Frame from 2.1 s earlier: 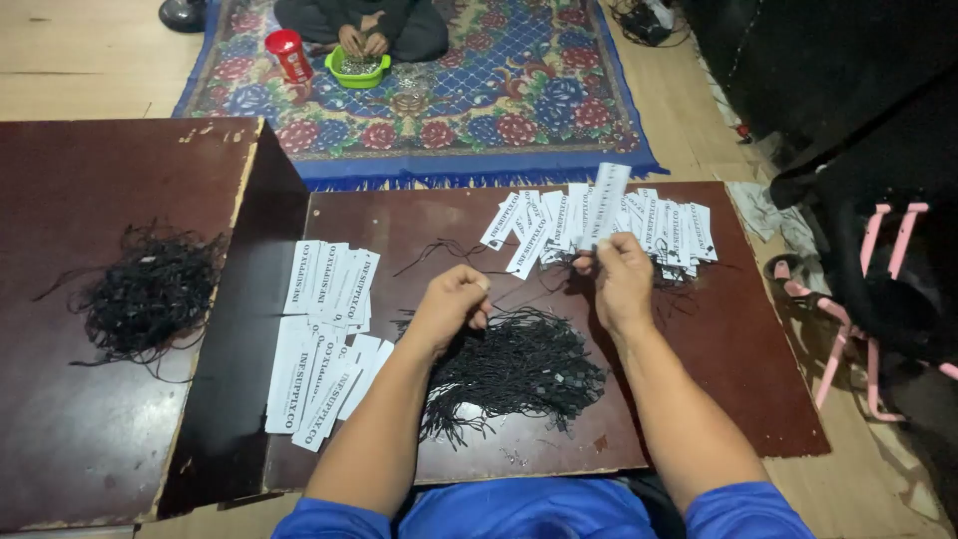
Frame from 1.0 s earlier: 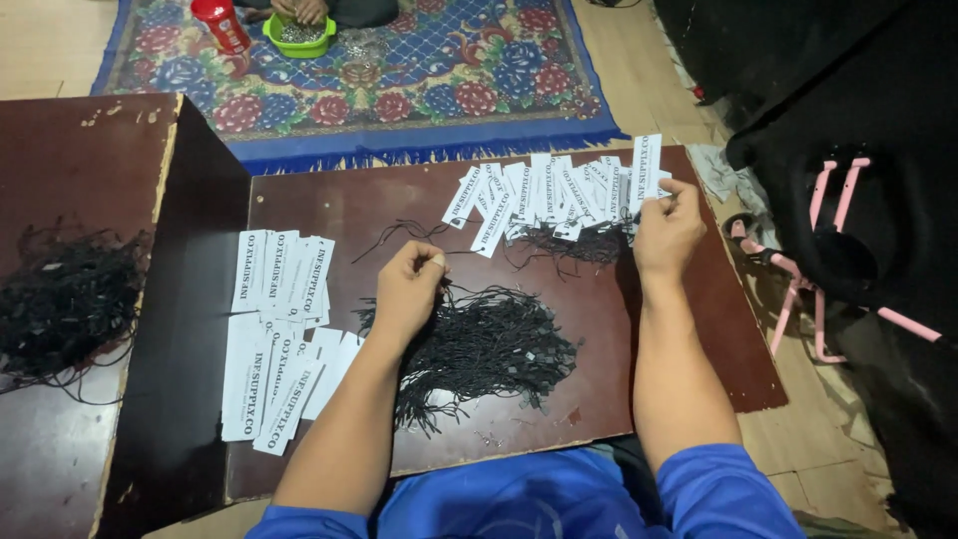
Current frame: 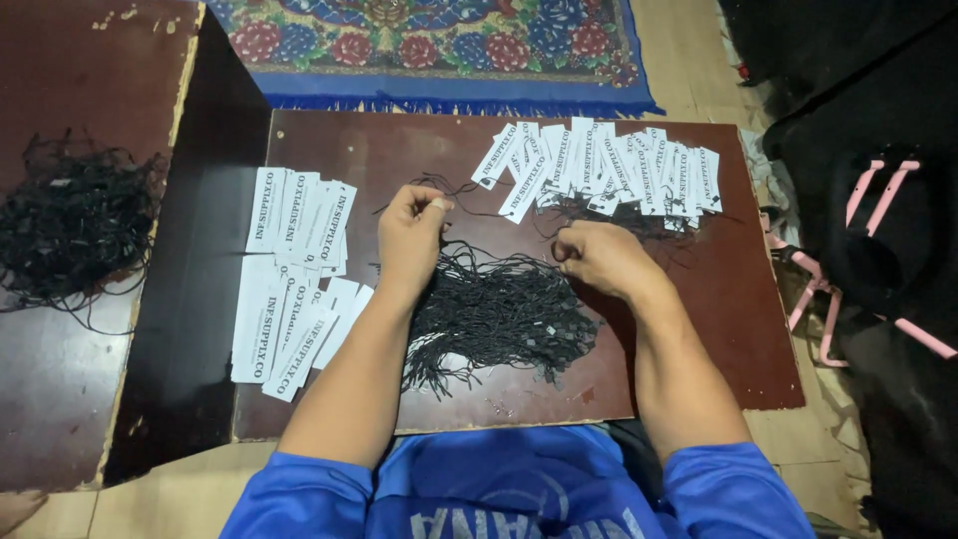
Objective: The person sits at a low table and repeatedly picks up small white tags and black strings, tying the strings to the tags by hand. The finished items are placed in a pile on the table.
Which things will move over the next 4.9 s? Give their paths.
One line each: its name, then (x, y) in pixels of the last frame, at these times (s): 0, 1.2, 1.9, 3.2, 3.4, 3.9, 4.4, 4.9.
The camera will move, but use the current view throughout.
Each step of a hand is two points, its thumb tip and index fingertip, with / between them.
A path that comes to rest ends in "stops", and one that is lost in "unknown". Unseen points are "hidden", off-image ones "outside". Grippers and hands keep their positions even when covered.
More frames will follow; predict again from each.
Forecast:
thin black string: hidden (541, 260) (531, 238) (515, 251) (511, 253) (506, 258) stops
left hand: (440, 206)/(443, 201) (521, 280)/(519, 262) (491, 235)/(498, 239) (465, 224)/(473, 213) (476, 232)/(483, 217) (503, 256)/(516, 225) (501, 250)/(514, 219) (453, 214)/(449, 203)
right hand: (564, 266)/(566, 261) (562, 272)/(564, 264) (580, 213)/(575, 202) (559, 239)/(551, 232) (542, 241)/(534, 239) (507, 262)/(503, 253) (508, 260)/(509, 262) (513, 247)/(514, 255)

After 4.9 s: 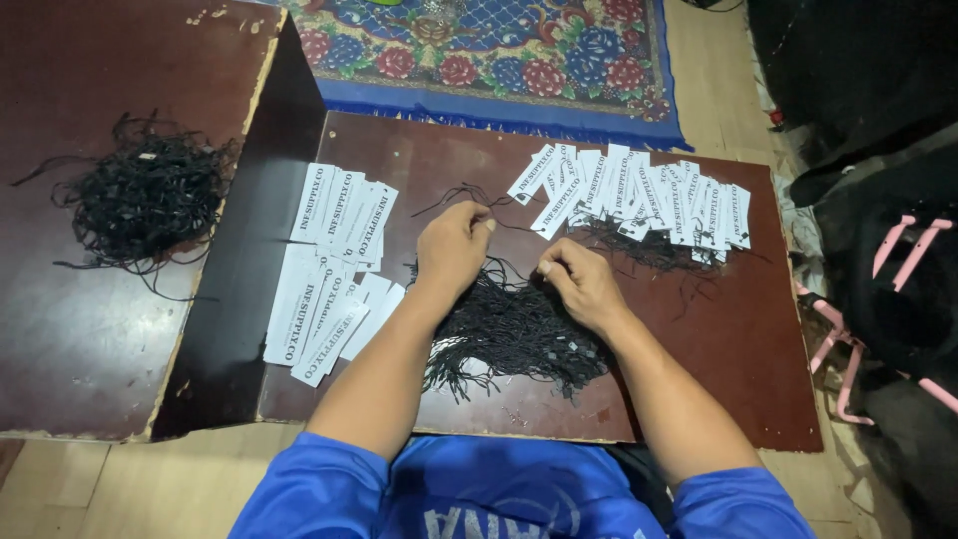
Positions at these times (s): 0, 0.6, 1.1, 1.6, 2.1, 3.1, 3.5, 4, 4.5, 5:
white printed tag: hidden hidden (358, 194) (511, 224) (531, 276) stops
thin black string: (536, 275) (531, 275) (529, 277) (538, 269) (549, 253) stops
left hand: (489, 224)/(486, 213) (430, 212)/(414, 205) (355, 212)/(345, 210) (507, 229)/(511, 219) (544, 258)/(558, 245) (539, 252)/(549, 240) stops
right hand: (544, 261)/(543, 269) (536, 268)/(539, 273) (535, 269)/(537, 274) (544, 259)/(543, 264) (551, 249)/(552, 255) stops

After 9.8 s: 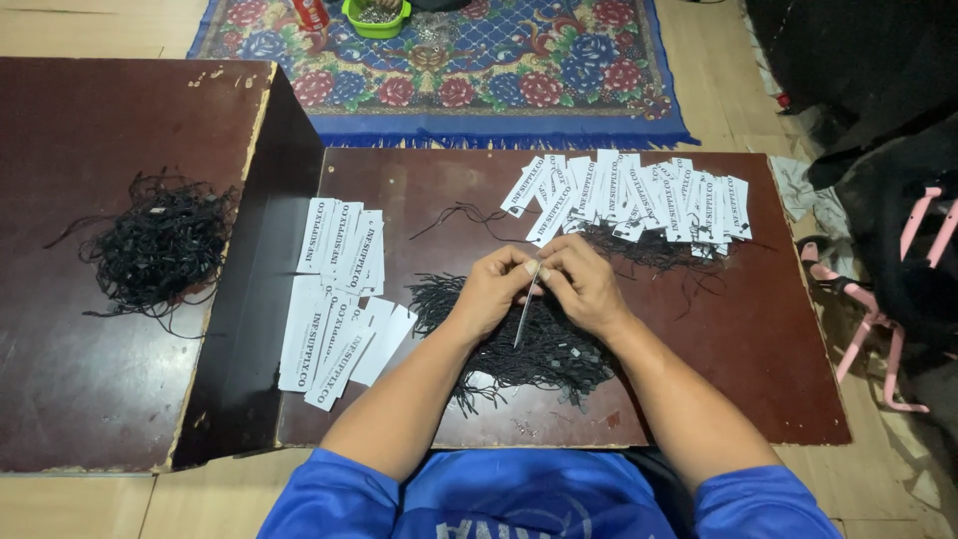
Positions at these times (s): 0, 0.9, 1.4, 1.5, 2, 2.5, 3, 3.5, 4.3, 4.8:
white printed tag: (525, 307) (537, 308) (537, 307) (538, 307) (540, 308) (539, 304) (536, 305) (531, 306) (527, 304) (538, 229)
left hand: (537, 265)/(540, 269) (528, 264)/(531, 270) (526, 266)/(530, 272) (525, 266)/(529, 271) (528, 267)/(531, 272) (525, 263)/(528, 270) (525, 264)/(526, 271) (528, 266)/(528, 272) (512, 254)/(515, 255) (512, 253)/(515, 249)
right hand: (542, 265)/(544, 271) (539, 268)/(538, 271) (538, 270)/(534, 271) (537, 270)/(535, 270) (539, 268)/(537, 270) (538, 273)/(531, 267) (537, 277)/(523, 258) (537, 277)/(528, 259) (550, 271)/(543, 265) (555, 259)/(554, 256)

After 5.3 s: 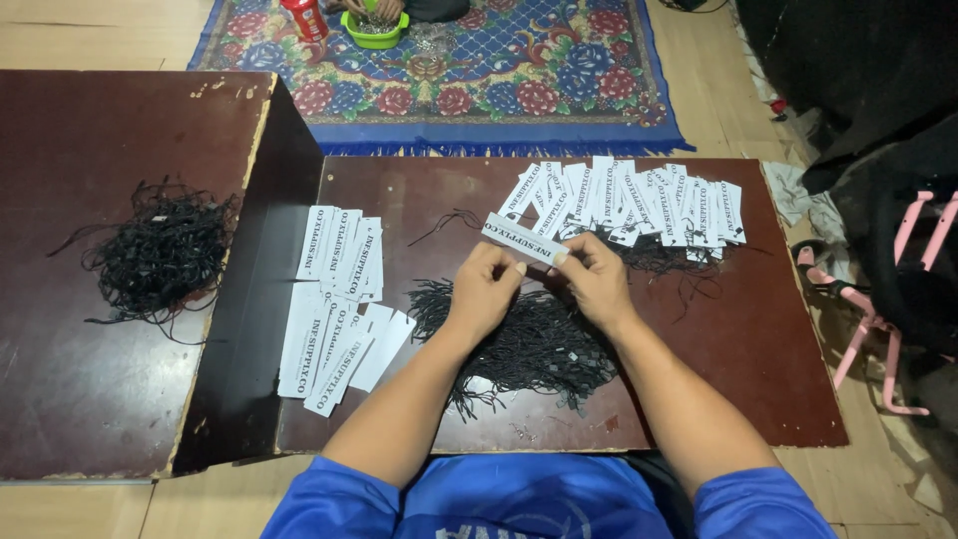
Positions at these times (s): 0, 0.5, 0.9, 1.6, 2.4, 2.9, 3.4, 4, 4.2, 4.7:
white printed tag: (522, 243) (509, 246) (537, 233) (533, 230) (594, 196) (643, 198) (636, 203) stops
thin black string: (536, 274) (530, 282) (536, 275) (540, 277) (568, 249) (608, 242) hidden hidden hidden hidden
left hand: (520, 267)/(515, 273) (516, 266)/(517, 274) (517, 263)/(519, 269) (521, 267)/(513, 234) (514, 263)/(519, 255) (512, 260)/(515, 243) (523, 272)/(525, 257) (527, 278)/(529, 265) (529, 280)/(529, 266) (543, 296)/(546, 261)
right hand: (558, 257)/(558, 254) (538, 276)/(537, 262) (555, 261)/(545, 250) (554, 262)/(548, 249) (576, 243)/(581, 212) (626, 224)/(658, 194) (564, 283)/(558, 277) (586, 303)/(583, 294) (586, 300)/(582, 296) (575, 284)/(572, 282)

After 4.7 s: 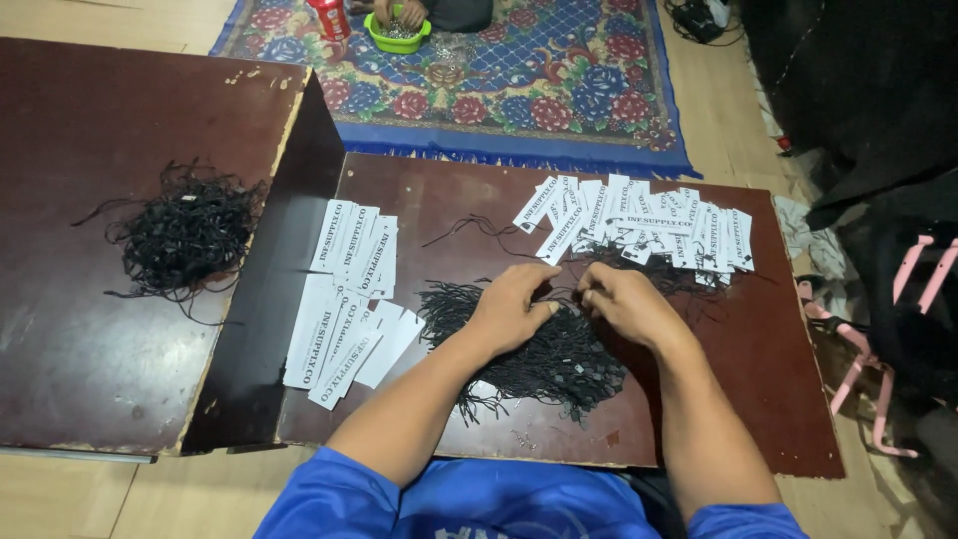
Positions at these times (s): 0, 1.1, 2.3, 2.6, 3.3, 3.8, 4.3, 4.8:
thin black string: (569, 299) (552, 298) (550, 293) (557, 284) (559, 280) (545, 291) stops
left hand: (554, 307)/(559, 273) (553, 300)/(545, 300) (549, 289)/(544, 290) (546, 286)/(542, 288) (539, 283)/(542, 275) (542, 291)/(542, 276) (543, 290)/(548, 271) (401, 240)/(379, 233)
right hand: (587, 297)/(584, 295) (549, 301)/(560, 308) (555, 296)/(550, 293) (570, 282)/(566, 291) (581, 283)/(576, 266) (549, 298)/(548, 293) stops

